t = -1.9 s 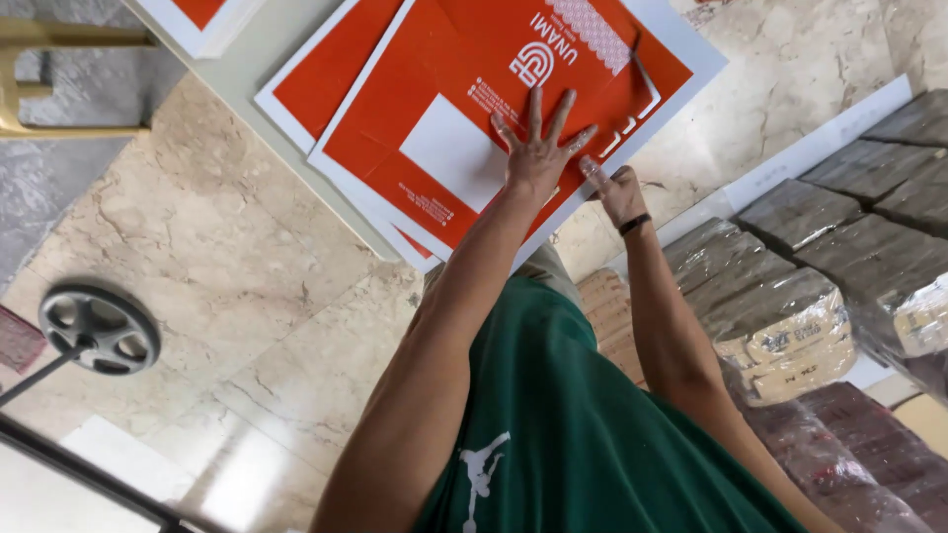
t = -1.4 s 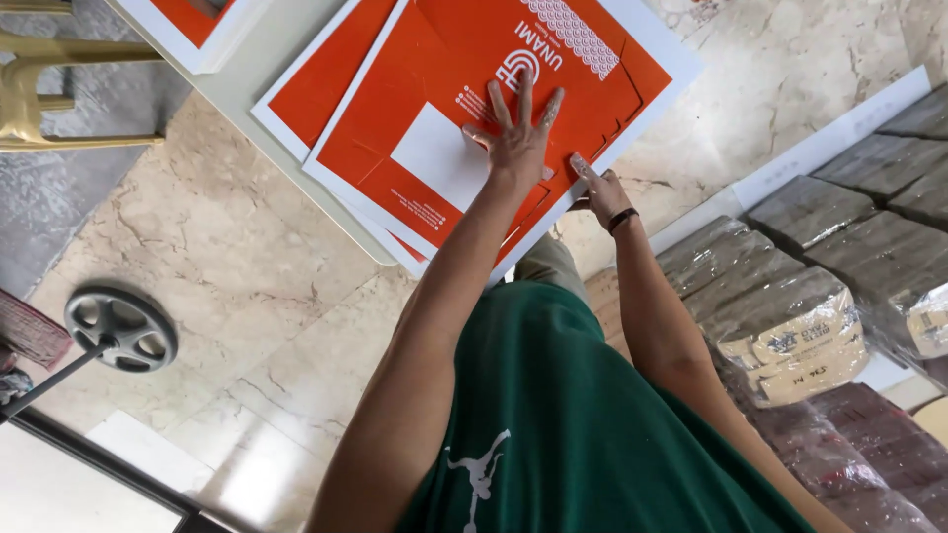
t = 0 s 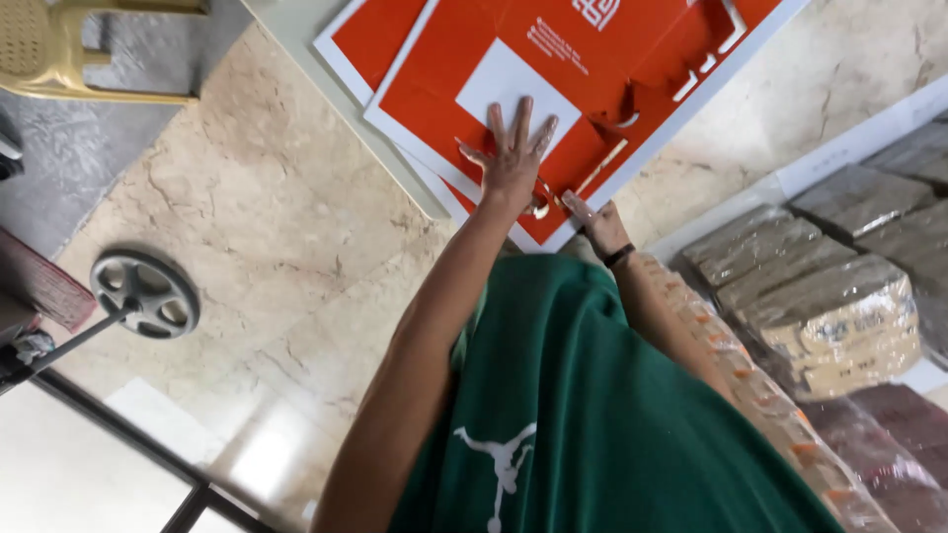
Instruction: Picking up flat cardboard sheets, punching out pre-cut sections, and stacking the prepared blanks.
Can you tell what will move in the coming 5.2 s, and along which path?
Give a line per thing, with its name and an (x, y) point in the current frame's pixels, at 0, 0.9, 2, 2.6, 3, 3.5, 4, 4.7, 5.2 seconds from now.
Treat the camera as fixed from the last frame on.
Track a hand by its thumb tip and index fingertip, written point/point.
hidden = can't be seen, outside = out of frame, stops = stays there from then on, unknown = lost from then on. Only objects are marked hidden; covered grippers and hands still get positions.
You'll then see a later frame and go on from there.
orange die-cut UNAMI box blank: (570, 52) (572, 46) (571, 117) (486, 125) (486, 115) (498, 93) (523, 71) (521, 75) (515, 81)
left hand: (512, 176)/(553, 111) (493, 170)/(516, 88) (540, 251)/(545, 256) (599, 241)/(610, 233) (536, 198)/(532, 167) (635, 136)/(635, 63) (662, 94)/outside (663, 91)/(645, 13) (591, 117)/(636, 38)
right hand: (566, 194)/(563, 198) (562, 212)/(554, 210) (699, 158)/(720, 156) (682, 63)/(691, 62) (659, 130)/(680, 133) (636, 75)/(676, 92) (681, 29)/(717, 49) (695, 101)/(697, 122) (664, 135)/(657, 139)

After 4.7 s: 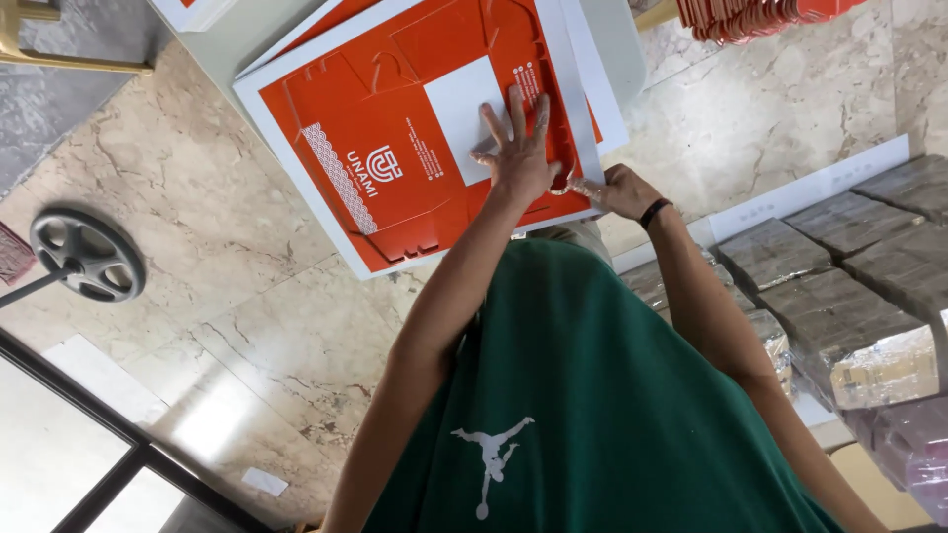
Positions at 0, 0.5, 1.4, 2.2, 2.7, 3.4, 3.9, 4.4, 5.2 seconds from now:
orange die-cut UNAMI box blank: (422, 136) (418, 140) (441, 135) (443, 137) (447, 133) (452, 118) (448, 124) (457, 128) (457, 124)
left hand: (556, 163)/(541, 94) (492, 176)/(531, 116) (481, 203)/(466, 123) (464, 188)/(475, 124) (465, 181)/(459, 128) (404, 241)/(359, 237) (377, 218)/(316, 205) (315, 110)/(283, 69) (427, 15)/outside
right hand: (574, 183)/(583, 196) (544, 210)/(542, 209) (499, 200)/(512, 207) (496, 201)/(498, 214) (534, 203)/(525, 230) (600, 128)/(633, 95) (584, 103)/(611, 69) (586, 73)/(605, 38) (573, 70)/(599, 26)

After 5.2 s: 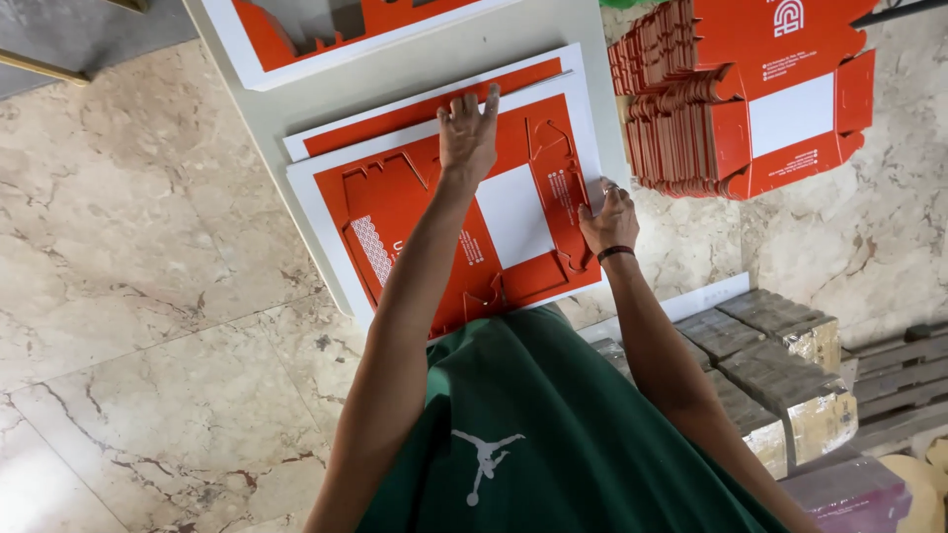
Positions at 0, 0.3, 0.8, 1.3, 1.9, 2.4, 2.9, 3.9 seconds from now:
orange and white cardboard offcut frame: hidden hidden (473, 227) (473, 237) (414, 50) outside outside outside
left hand: (474, 138)/(492, 82) (470, 152)/(474, 94) (383, 302)/(354, 305) (380, 306)/(342, 296) (281, 146)/(217, 124) outside outside (439, 312)/(405, 286)
right hand: (582, 205)/(603, 179) (580, 201)/(599, 179) (576, 200)/(596, 175) (582, 204)/(599, 182) (575, 17)/outside outside outside (576, 246)/(584, 238)

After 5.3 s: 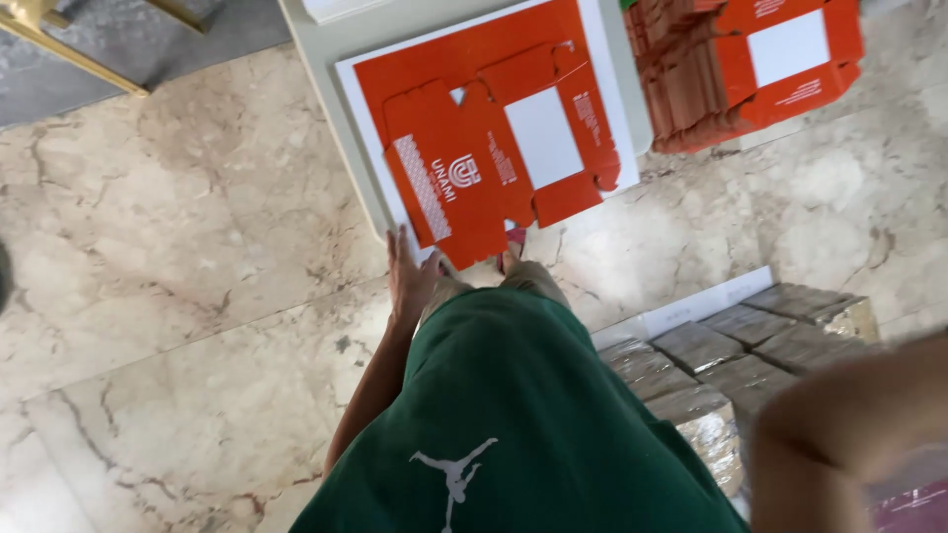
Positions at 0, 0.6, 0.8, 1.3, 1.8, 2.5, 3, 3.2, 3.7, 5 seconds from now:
orange die-cut UNAMI box blank: (498, 152) (492, 160) (479, 177) (481, 185) (511, 175) outside outside outside (764, 6) (764, 6)
left hand: (438, 249)/(401, 222) (425, 202)/(377, 192) (392, 204)/(356, 210) (395, 241)/(395, 227) (407, 224)/(396, 196) outside (581, 33)/outside (427, 130)/(377, 131) (368, 199)/(349, 194) (369, 192)/(355, 183)
right hand: (919, 219)/(943, 221) (567, 155)/(586, 127) (569, 150)/(576, 143) (569, 150)/(580, 144) (606, 165)/(613, 148) (808, 115)/(804, 120) (779, 100)/(777, 105) (771, 109)/(770, 116) (623, 167)/(631, 164) (605, 176)/(619, 167)

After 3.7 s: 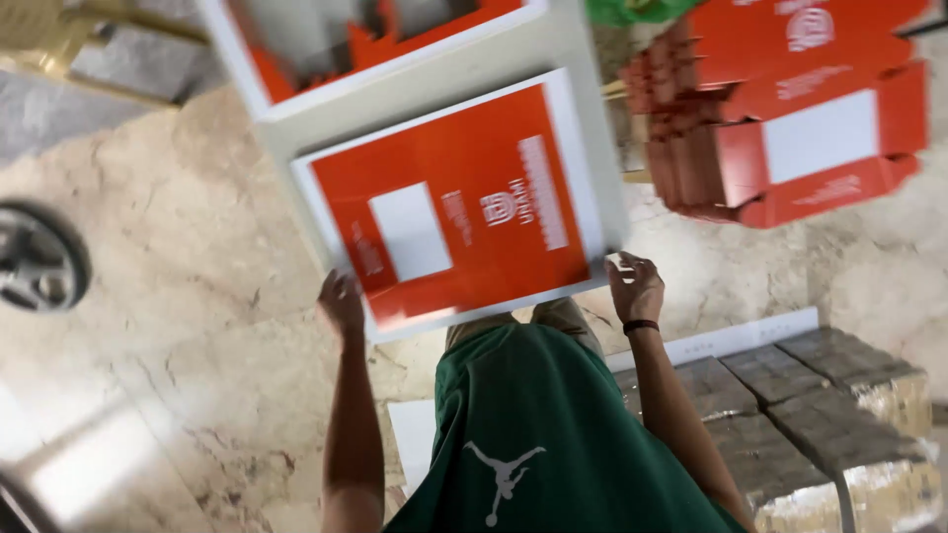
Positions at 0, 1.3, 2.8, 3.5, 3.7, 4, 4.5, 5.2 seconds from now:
orange UNAMI sheet with white border: (452, 210) (450, 212) (444, 217) (437, 242) (444, 245) (446, 228) (443, 231) (449, 237)
left hand: (350, 277)/(335, 269) (351, 272)/(339, 260) (356, 309)/(370, 297) (361, 341)/(345, 328) (377, 345)/(359, 327) (476, 277)/(418, 239) (544, 247)/(492, 193) (490, 236)/(514, 174)
right hand: (610, 263)/(620, 257) (595, 261)/(612, 252) (603, 257)/(618, 250) (585, 284)/(579, 289) (569, 289)/(575, 287) (573, 273)/(586, 273) (560, 310)/(576, 332) (519, 119)/(540, 125)

